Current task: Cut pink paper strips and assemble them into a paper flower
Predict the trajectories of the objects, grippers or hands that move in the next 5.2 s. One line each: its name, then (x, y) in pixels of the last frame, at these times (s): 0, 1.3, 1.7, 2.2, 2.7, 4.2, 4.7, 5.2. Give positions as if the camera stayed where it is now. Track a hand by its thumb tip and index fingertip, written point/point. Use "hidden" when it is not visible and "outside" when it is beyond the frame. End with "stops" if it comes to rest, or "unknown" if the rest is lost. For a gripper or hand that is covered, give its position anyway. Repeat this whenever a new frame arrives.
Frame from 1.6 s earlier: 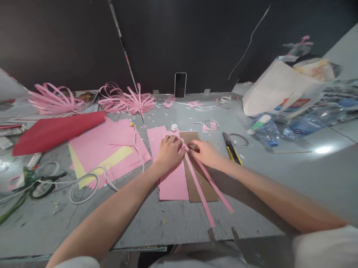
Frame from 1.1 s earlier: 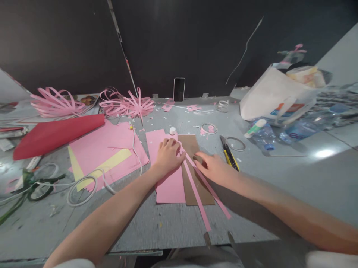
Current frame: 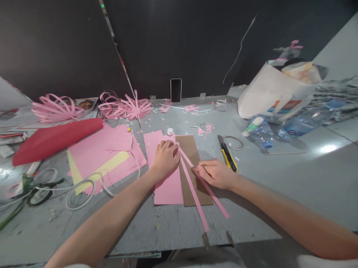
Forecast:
joined pair of pink paper strips: (187, 176) (186, 177) (185, 165) (184, 162) (185, 163) (180, 182) (179, 183) (180, 170)
left hand: (178, 151)/(180, 149) (174, 148)/(178, 146) (177, 149)/(176, 147) (177, 146)/(175, 138) (178, 147)/(175, 144) (174, 146)/(176, 145) (173, 144)/(176, 144) (164, 142)/(165, 138)
right hand: (197, 168)/(196, 177) (195, 169)/(202, 179) (194, 171)/(198, 179) (194, 168)/(197, 177) (195, 166)/(203, 178) (191, 184)/(187, 186) (192, 184)/(187, 186) (197, 170)/(190, 167)

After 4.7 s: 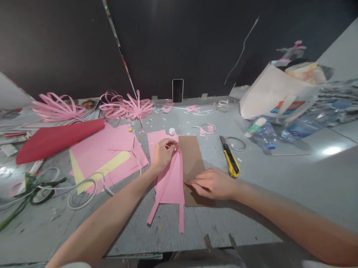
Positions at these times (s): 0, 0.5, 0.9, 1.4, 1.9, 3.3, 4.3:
joined pair of pink paper strips: (181, 184) (182, 171) (187, 177) (187, 177) (187, 177) (193, 190) (192, 190)
brown cardboard rectangle: (194, 168) (194, 168) (194, 168) (195, 169) (192, 171) (193, 170) (198, 179)
trimmed pink paper sheet: (171, 182) (171, 182) (171, 182) (171, 182) (171, 167) (166, 157) (165, 158)
left hand: (175, 145)/(178, 144) (165, 142)/(167, 138) (173, 157)/(173, 146) (172, 210)/(168, 187) (168, 206)/(170, 189) (191, 174)/(190, 176) (197, 170)/(202, 162)
right hand: (193, 185)/(189, 187) (199, 171)/(191, 168) (204, 160)/(198, 154) (205, 182)/(194, 159) (206, 188)/(192, 165) (203, 182)/(192, 162) (205, 158)/(200, 152)

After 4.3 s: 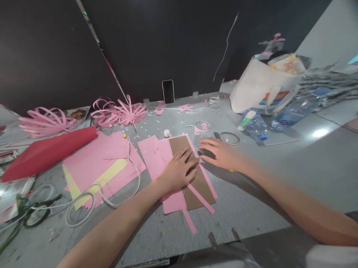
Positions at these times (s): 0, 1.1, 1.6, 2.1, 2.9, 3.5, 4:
yellow and black utility knife: (219, 138) (219, 138) (226, 153) (224, 164) (225, 176) (222, 176) (214, 175)
right hand: (201, 156)/(196, 150) (201, 166)/(192, 152) (218, 145)/(227, 146) (219, 159)/(223, 159) (218, 177)/(223, 174) (220, 172)/(225, 177) (216, 171)/(218, 173)

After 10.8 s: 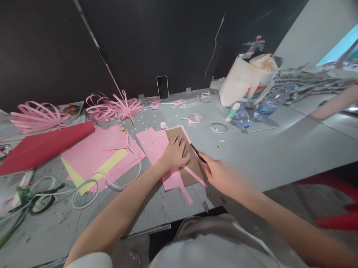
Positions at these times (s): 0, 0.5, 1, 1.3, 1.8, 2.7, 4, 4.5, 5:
yellow and black utility knife: (200, 157) (210, 175) (228, 196) (241, 211) (230, 151) (229, 155) stops
single pink paper strip: hidden (195, 151) (195, 151) (195, 151) (195, 151) (197, 154) (197, 153) (199, 151) (199, 144)
left hand: (189, 154)/(186, 140) (189, 154)/(186, 140) (189, 153)/(186, 141) (189, 153)/(186, 140) (189, 153)/(186, 140) (189, 154)/(187, 141) (190, 154)/(187, 141) (190, 154)/(187, 141) (170, 133)/(171, 134)
right hand: (205, 166)/(197, 157) (223, 194)/(207, 171) unknown

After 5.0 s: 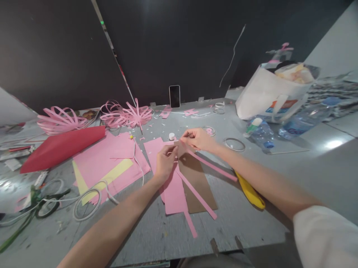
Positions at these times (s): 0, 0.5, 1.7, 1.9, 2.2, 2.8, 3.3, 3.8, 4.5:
single pink paper strip: (210, 163) (191, 158) (193, 154) (198, 153) (203, 161) (207, 167) (209, 168) (206, 169) (198, 169)
left hand: (178, 147)/(179, 148) (177, 147)/(178, 149) (180, 148)/(182, 146) (174, 145)/(177, 145) (167, 158)/(161, 154) (166, 158)/(161, 151) (173, 151)/(168, 146) (178, 148)/(174, 147) (175, 145)/(175, 149)
right hand: (181, 139)/(184, 142) (178, 145)/(181, 148) (185, 150)/(189, 154) (185, 144)/(186, 148) (181, 142)/(184, 145) (172, 147)/(180, 152) (174, 149)/(184, 157) (174, 148)/(179, 155) (176, 145)/(177, 148)

